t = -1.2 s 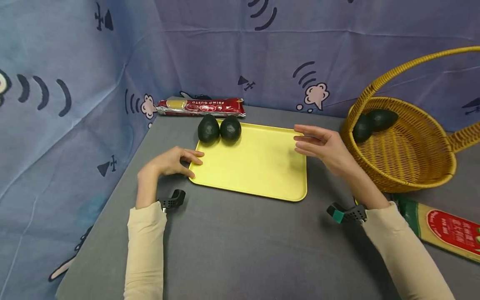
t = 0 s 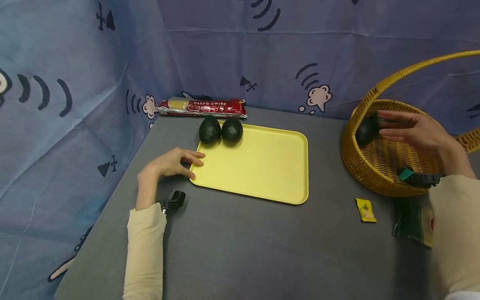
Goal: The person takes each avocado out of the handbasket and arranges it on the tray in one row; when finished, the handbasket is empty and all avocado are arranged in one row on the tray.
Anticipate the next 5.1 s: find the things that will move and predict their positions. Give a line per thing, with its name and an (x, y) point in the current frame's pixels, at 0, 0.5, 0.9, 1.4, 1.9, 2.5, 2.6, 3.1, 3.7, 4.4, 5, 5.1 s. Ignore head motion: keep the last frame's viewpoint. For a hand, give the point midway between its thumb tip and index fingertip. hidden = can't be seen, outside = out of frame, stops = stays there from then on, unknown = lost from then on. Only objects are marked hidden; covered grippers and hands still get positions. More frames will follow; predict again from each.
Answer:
dark green avocado: (367, 130) (366, 133) (366, 134) (365, 142) (367, 143) (368, 144) (369, 145) (375, 145) (380, 143) (366, 139) (329, 151) (324, 152)
right hand: (386, 123) (378, 128) (375, 130) (375, 139) (373, 140) (375, 141) (377, 142) (387, 140) (392, 136) (380, 135) (341, 147) (335, 148)

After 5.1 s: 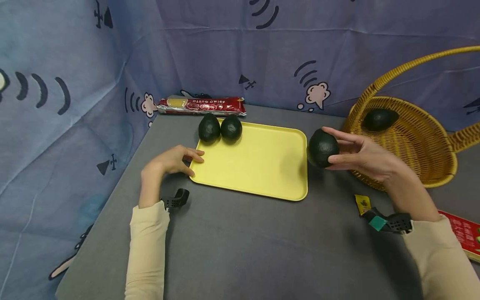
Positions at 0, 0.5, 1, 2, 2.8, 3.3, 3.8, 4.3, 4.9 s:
dark green avocado: (323, 148) (305, 152) (286, 146) (263, 133) (265, 132) (262, 130) (259, 129) (253, 128) (253, 128)
right hand: (334, 145) (315, 148) (296, 142) (274, 131) (277, 129) (275, 128) (272, 126) (266, 127) (270, 126)

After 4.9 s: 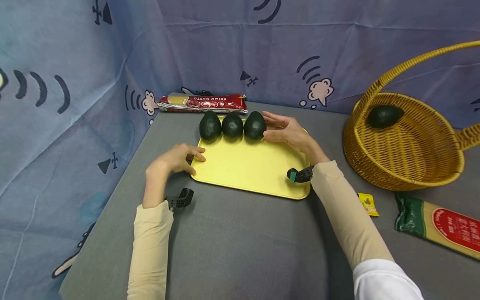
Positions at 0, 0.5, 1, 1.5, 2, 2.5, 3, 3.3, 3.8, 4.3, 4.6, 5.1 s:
dark green avocado: (385, 116) (385, 116) (385, 116) (385, 116) (385, 116) (382, 125) (379, 132) (373, 132) (384, 132) (386, 133) (386, 133) (394, 136)
right hand: (272, 123) (290, 123) (337, 135) (426, 122) unknown

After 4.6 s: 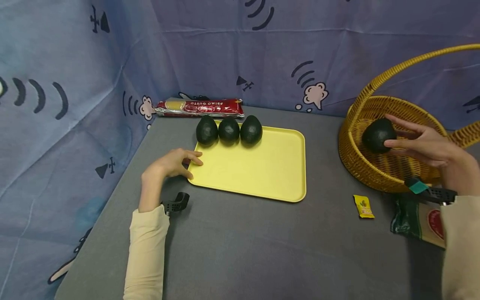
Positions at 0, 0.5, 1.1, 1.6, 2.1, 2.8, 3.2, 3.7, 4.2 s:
dark green avocado: (379, 136) (386, 139) (362, 137) (303, 140) (281, 135) (274, 132) stops
left hand: (205, 171) (206, 170) (206, 170) (206, 170) (207, 170) (207, 170) (207, 165) (206, 144) (204, 167)
right hand: (394, 128) (402, 132) (378, 132) (316, 133) (293, 131) (289, 128) stops

